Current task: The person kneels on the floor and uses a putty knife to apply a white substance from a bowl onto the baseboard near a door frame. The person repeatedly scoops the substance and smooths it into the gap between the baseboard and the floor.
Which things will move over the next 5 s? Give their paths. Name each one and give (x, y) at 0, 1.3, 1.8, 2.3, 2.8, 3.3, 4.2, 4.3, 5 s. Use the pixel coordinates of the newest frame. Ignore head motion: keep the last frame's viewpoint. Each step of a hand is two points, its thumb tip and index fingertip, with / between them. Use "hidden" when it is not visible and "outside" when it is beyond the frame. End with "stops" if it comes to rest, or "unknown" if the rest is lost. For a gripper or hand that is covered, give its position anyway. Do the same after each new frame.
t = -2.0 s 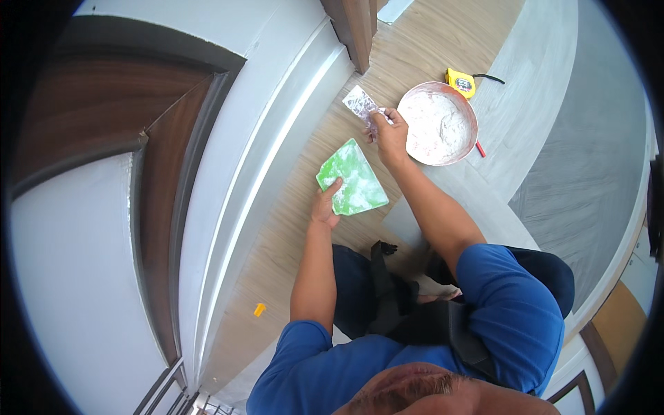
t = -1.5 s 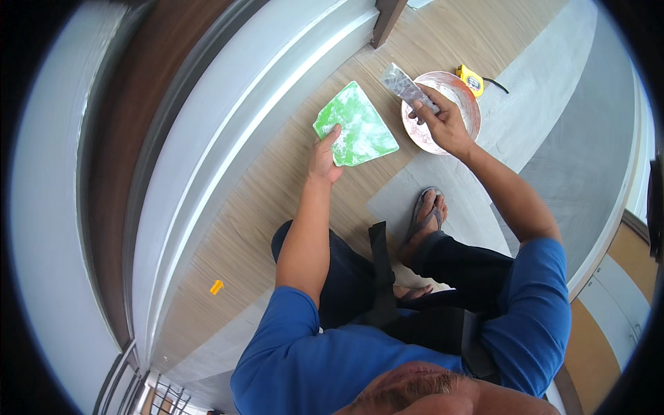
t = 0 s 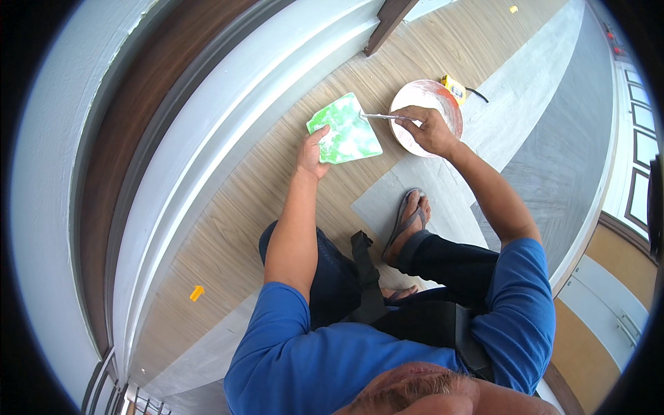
metal putty knife: (386, 116) (367, 64) (366, 58) (368, 53) (368, 64) (382, 78) (398, 108) (398, 108) (411, 121)
green plastic scraper: (344, 131) (340, 169) (344, 165) (347, 164) (348, 163) (351, 142) (351, 114) (352, 113) (359, 110)
left hand: (328, 126)/(336, 121) (337, 158)/(339, 155) (343, 155)/(346, 151) (346, 152)/(351, 148) (350, 150)/(354, 147) (342, 133)/(346, 130) (333, 109)/(342, 103) (334, 109)/(343, 102) (342, 104)/(351, 99)
right hand: (399, 122)/(393, 117) (361, 75)/(356, 77) (356, 65)/(353, 69) (356, 60)/(357, 63) (359, 73)/(359, 79) (387, 84)/(386, 80) (417, 133)/(410, 107) (419, 131)/(411, 106) (421, 117)/(418, 118)

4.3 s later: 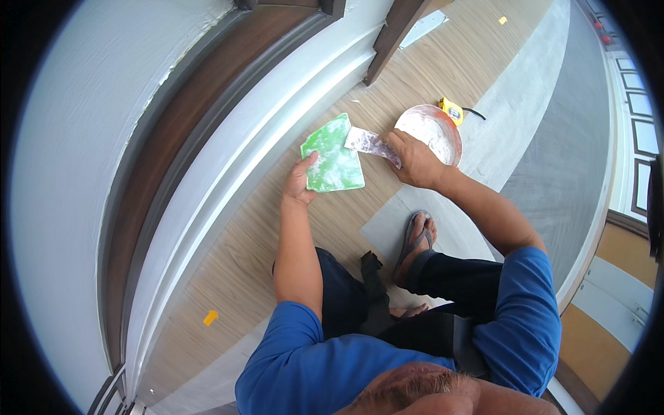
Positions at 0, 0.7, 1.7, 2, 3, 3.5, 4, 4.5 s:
metal putty knife: (372, 145) (386, 157) (376, 104) (372, 106) (371, 100) (370, 94) (365, 88) (367, 87)
green plastic scraper: (333, 157) (339, 154) (347, 173) (349, 180) (349, 183) (349, 185) (349, 185) hidden
left hand: (315, 153)/(325, 148) (323, 148)/(332, 144) (340, 162)/(342, 162) (345, 168)/(348, 166) (347, 171)/(351, 169) stops
right hand: (395, 166)/(383, 142) (395, 152)/(393, 154) (378, 114)/(379, 109) (374, 118)/(375, 114) (368, 108)/(372, 110) (361, 107)/(369, 106) (357, 98)/(367, 98) (356, 95)/(368, 96)

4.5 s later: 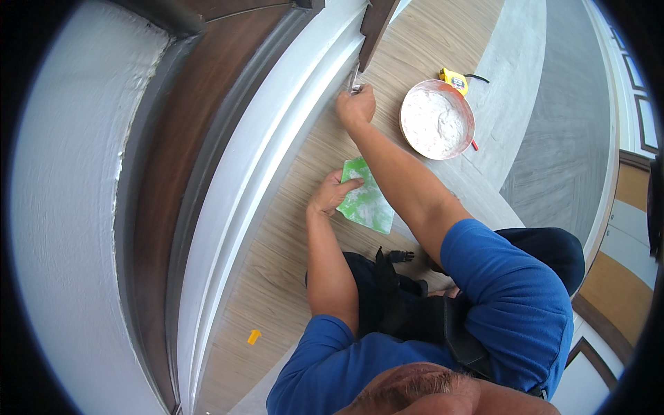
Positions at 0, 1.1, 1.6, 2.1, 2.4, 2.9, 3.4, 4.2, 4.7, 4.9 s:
metal putty knife: (354, 82) (358, 87) (357, 83) (357, 89) (358, 83) (357, 81) (349, 88) (358, 80) (376, 100) (396, 121)
green plastic scraper: hidden (367, 195) (367, 193) (367, 194) (366, 194) (367, 196) (366, 197) (368, 196) (362, 169) (355, 162)
right hand: (345, 94)/(357, 91) (352, 102)/(360, 101) (354, 95)/(360, 96) (362, 102)/(364, 101) (357, 98)/(361, 97) (352, 94)/(359, 92) (344, 104)/(349, 101) (360, 96)/(362, 91) (389, 112)/(388, 103) (407, 128)/(404, 118)

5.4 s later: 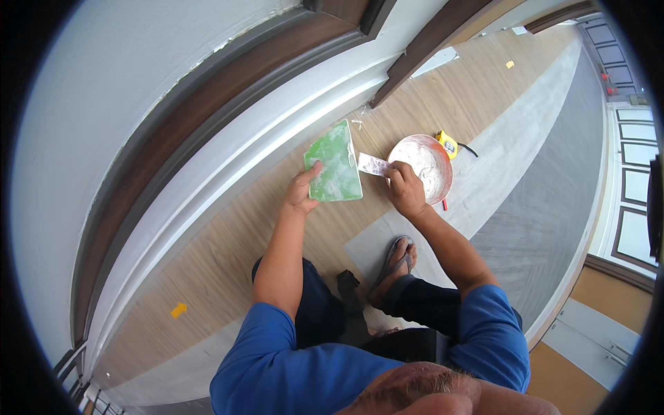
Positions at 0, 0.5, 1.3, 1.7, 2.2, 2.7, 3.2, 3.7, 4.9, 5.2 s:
metal putty knife: (379, 167) (382, 165) (372, 123) (371, 115) (374, 117) (377, 114) (383, 110) (377, 154) (369, 158) (374, 181)
green plastic scraper: (333, 166) (338, 168) (344, 188) (344, 190) (343, 190) (343, 189) (345, 190) (335, 172) (331, 173) (333, 178)
left hand: (320, 163)/(328, 157) (324, 164)/(331, 160) (338, 180)/(342, 178) (337, 181)/(341, 180) (337, 182)/(342, 180) (337, 182)/(342, 179) (337, 182)/(342, 179) (325, 168)/(332, 162) (321, 167)/(331, 160) (322, 172)/(330, 163)
right hand: (392, 177)/(390, 169) (393, 178)/(392, 168) (378, 124)/(375, 126) (375, 114)/(373, 116) (375, 117)/(373, 118) (378, 113)/(377, 114) (385, 111)/(384, 111) (390, 172)/(384, 155) (383, 154)/(377, 162) (382, 172)/(381, 180)

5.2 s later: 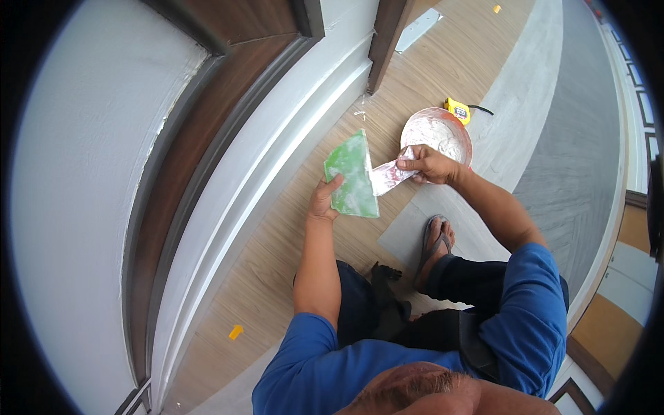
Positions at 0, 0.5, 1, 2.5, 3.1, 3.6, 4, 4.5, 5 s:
metal putty knife: (393, 173) (389, 117) (375, 113) (379, 110) (371, 109) (371, 104) (373, 101) (376, 101) (400, 110)
green plastic scraper: (351, 178) (363, 183) (366, 191) (366, 195) (364, 196) (365, 195) (364, 195) (365, 196) (354, 172)
left hand: (339, 176)/(344, 164) (355, 179)/(356, 171) (361, 186)/(362, 181) (364, 191)/(362, 186) (363, 191)/(362, 187) (363, 190)/(362, 187) (363, 191)/(361, 187) (363, 191)/(362, 187) (345, 173)/(346, 164)
right hand: (398, 162)/(400, 170) (401, 119)/(397, 119) (380, 116)/(379, 116) (380, 112)/(379, 113) (375, 107)/(371, 111) (373, 104)/(371, 106) (377, 101)/(376, 104) (375, 103)/(375, 103) (406, 116)/(406, 113)

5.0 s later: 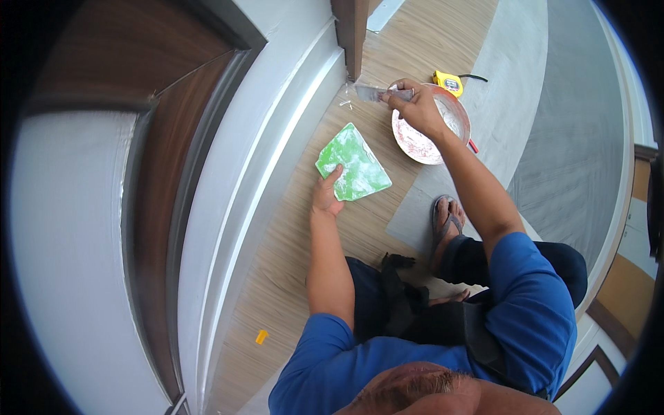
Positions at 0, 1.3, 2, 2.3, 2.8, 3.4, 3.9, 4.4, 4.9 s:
metal putty knife: (382, 94) (392, 153) (380, 98) (365, 82) (352, 83) (346, 83) (340, 79) (355, 94) (358, 80)
green plastic scraper: (353, 165) (358, 159) (363, 162) (364, 165) (363, 166) (366, 168) (366, 166) (367, 169) (370, 173)
left hand: (343, 168)/(345, 158) (348, 158)/(348, 152) (353, 159)/(354, 155) (355, 161)/(356, 155) (360, 166)/(359, 159) (361, 169)/(360, 163) (359, 168)/(359, 161) (361, 169)/(361, 163) (363, 168)/(364, 163)
right hand: (388, 100)/(390, 96) (409, 154)/(398, 153) (389, 96)/(381, 98) (366, 96)/(364, 80) (348, 100)/(357, 79) (340, 99)/(351, 77) (333, 99)/(345, 77) (351, 101)/(354, 94) (356, 77)/(353, 82)

